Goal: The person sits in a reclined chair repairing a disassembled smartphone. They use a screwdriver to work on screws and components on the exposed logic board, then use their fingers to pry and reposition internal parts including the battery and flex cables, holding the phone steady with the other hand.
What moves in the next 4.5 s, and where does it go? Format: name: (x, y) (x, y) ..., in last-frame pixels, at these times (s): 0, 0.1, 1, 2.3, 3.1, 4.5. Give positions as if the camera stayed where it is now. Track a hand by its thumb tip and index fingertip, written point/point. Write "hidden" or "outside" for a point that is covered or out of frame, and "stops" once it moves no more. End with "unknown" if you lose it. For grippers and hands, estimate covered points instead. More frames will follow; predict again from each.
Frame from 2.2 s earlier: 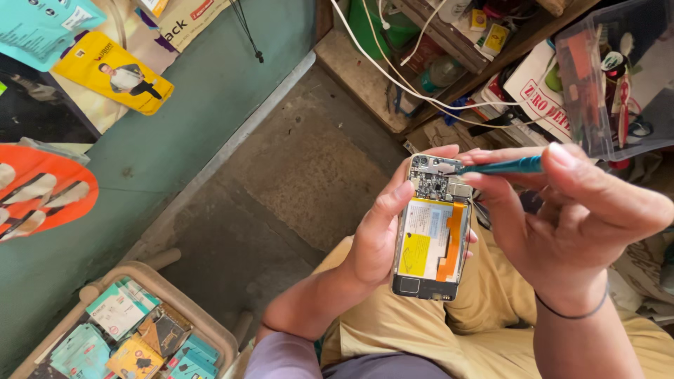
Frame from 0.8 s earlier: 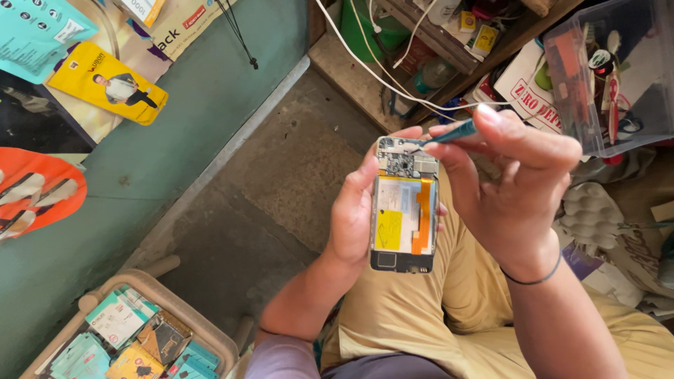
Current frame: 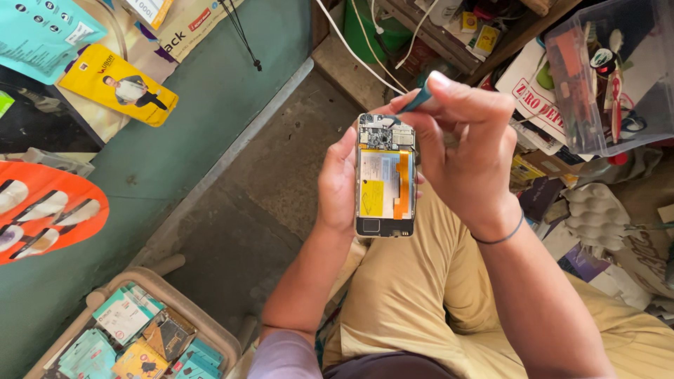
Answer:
opened smartphone: (386, 175) (384, 173) (337, 152) (305, 242) (311, 264) (305, 253)
teal precision screwdriver: (415, 101) (417, 95) (367, 85) (329, 188) (333, 220) (386, 239)
left hand: (349, 128)/(399, 103) (347, 124)/(398, 106) (297, 101)/(353, 85) (243, 202)/(304, 169) (248, 231)/(308, 195) (291, 236)/(291, 178)
right hand: (411, 114)/(446, 85) (411, 108)/(449, 78) (359, 95)/(393, 79) (326, 198)/(349, 178) (329, 222)/(348, 210) (361, 234)/(421, 247)

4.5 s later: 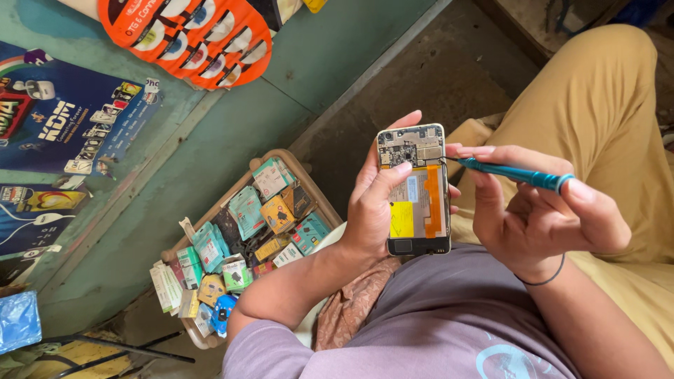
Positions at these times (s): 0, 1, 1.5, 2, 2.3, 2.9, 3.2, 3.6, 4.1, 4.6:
opened smartphone: (415, 189) (424, 198) (427, 198) (430, 201) (429, 200) (431, 199) (433, 202) (434, 204) (434, 203) (440, 202)
teal precision screwdriver: (511, 173) (521, 161) (514, 159) (514, 151) (508, 152) (513, 146) (518, 150) (527, 151) (515, 163) (499, 163)
left hand: (405, 168)/(415, 114) (417, 179)/(430, 121) (418, 180)/(434, 123) (422, 180)/(437, 125) (421, 180)/(437, 124) (423, 181)/(438, 125) (426, 184)/(442, 128) (426, 188)/(444, 131) (429, 182)/(444, 127) (431, 181)/(448, 129)
right hand: (481, 170)/(556, 179) (494, 155)/(558, 168) (488, 153)/(546, 165) (493, 149)/(551, 162) (491, 148)/(543, 165) (485, 140)/(549, 156) (473, 150)/(556, 163) (485, 146)/(578, 159) (483, 158)/(572, 166) (477, 158)/(543, 172)

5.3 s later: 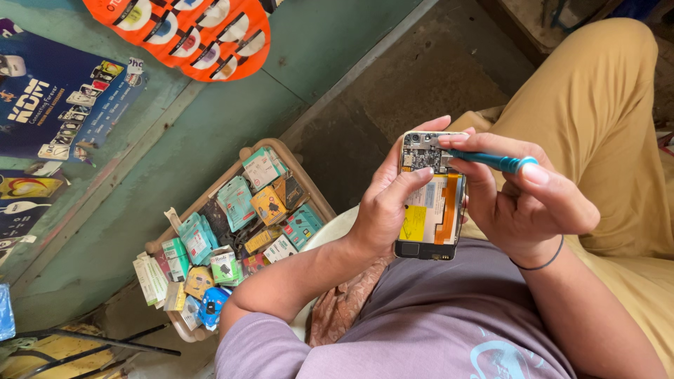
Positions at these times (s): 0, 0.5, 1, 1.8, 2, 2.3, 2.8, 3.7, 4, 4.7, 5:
teal precision screwdriver: (489, 159) (479, 158) (484, 155) (472, 155) (469, 154) (475, 153) (503, 136) (497, 141) (495, 143) (468, 138) (461, 138)
left hand: (426, 172)/(445, 119) (428, 169)/(443, 122) (427, 171)/(446, 118) (432, 169)/(446, 119) (429, 170)/(447, 121) (437, 171)/(450, 123) (437, 171)/(455, 126) (441, 173)/(455, 131) (441, 177)/(455, 131) (439, 174)/(451, 133) (439, 171)/(449, 131)
right hand: (468, 152)/(535, 166) (463, 156)/(507, 153) (473, 154)/(513, 149) (460, 151)/(496, 151) (460, 149)/(489, 147) (466, 146)/(499, 142) (480, 143)/(546, 131) (476, 142)/(537, 149) (474, 142)/(539, 155) (462, 137)/(499, 133) (457, 136)/(482, 132)

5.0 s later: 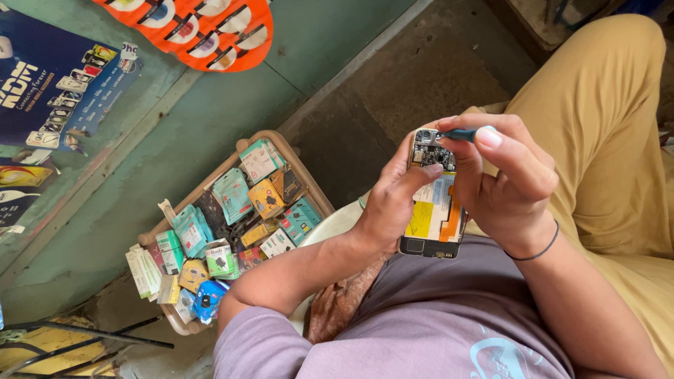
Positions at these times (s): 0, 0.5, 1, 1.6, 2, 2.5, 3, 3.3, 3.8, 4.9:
teal precision screwdriver: (461, 135) (510, 130) (477, 136) (454, 144) (442, 147) (441, 146) (455, 133) (520, 114) (508, 156) (449, 198)
left hand: (436, 166)/(447, 127) (438, 169)/(453, 127) (440, 168)/(450, 131) (439, 165)/(448, 130) (438, 167)/(445, 128) (431, 173)/(448, 122) (429, 165)/(444, 122) (377, 134)/(452, 119) stops
right hand: (457, 132)/(485, 129) (471, 135)/(553, 123) (456, 141)/(512, 128) (444, 155)/(487, 144) (439, 155)/(471, 146) (441, 145)/(470, 140) (442, 142)/(489, 131) (487, 128)/(586, 104) (469, 153)/(500, 147) (446, 204)/(441, 188)

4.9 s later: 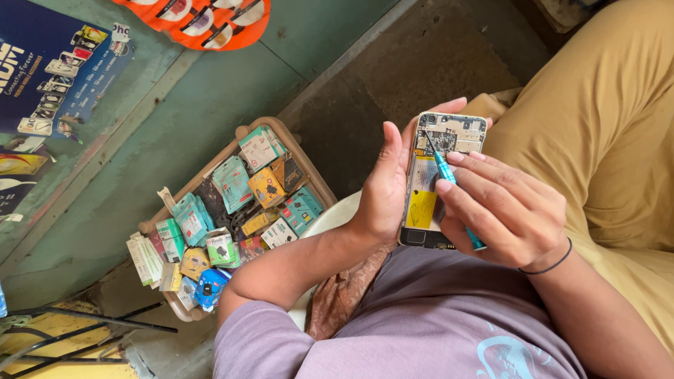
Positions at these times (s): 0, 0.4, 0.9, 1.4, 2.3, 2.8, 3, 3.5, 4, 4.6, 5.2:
opened smartphone: (442, 181) (439, 176) (437, 174) (439, 178) (433, 172) (435, 174) (434, 173) (429, 170) (420, 166) (429, 174) (412, 165)
teal precision screwdriver: (453, 187) (443, 183) (444, 178) (472, 187) (455, 180) (470, 178) (468, 177) (461, 172) (447, 164) (484, 186) (456, 172)
left hand: (380, 123)/(459, 109) (380, 122)/(452, 107) (396, 119)/(449, 99) (408, 123)/(455, 101) (401, 119)/(444, 97) (402, 119)/(448, 96) (403, 119)/(447, 95) (399, 115)/(443, 96) (388, 114)/(429, 96) (398, 120)/(444, 97) (379, 109)/(424, 92)
right hand: (450, 193)/(445, 176) (440, 187)/(434, 167) (446, 182)/(436, 164) (478, 182)/(459, 169) (454, 179)/(442, 160) (472, 172)/(460, 159) (473, 172)/(459, 158) (463, 171)/(450, 155) (447, 161)/(437, 145) (482, 176)/(477, 165) (455, 162)/(450, 151)

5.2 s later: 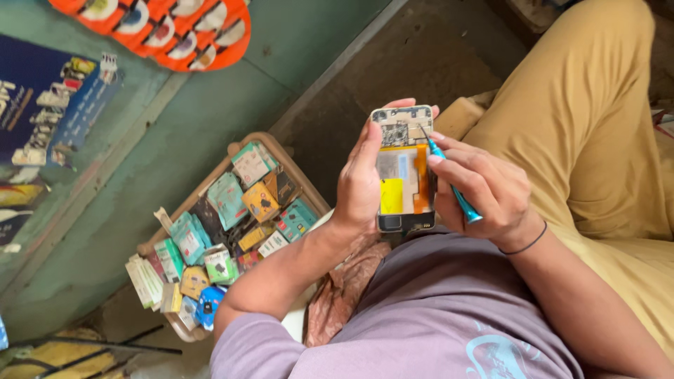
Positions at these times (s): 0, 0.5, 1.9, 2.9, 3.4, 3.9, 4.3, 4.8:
opened smartphone: (405, 169) (419, 178) (427, 187) (426, 187) (432, 193) stops
teal precision screwdriver: (449, 174) (521, 157) (526, 176) (568, 128) (545, 173) (536, 172) (569, 171) (546, 173)
left hand: (369, 118)/(412, 98) (382, 130)/(426, 102) (394, 139)/(441, 119) (394, 140)/(441, 117) (400, 151)/(448, 127) (401, 151)/(447, 130) (400, 152)/(446, 133) (402, 156)/(446, 135)
right hand: (447, 163)/(441, 154) (512, 160)/(508, 137) (513, 177)/(515, 156) (527, 122)/(541, 117) (503, 146)/(522, 141) (510, 161)/(531, 152) (524, 161)/(552, 152) (497, 155)/(523, 148)

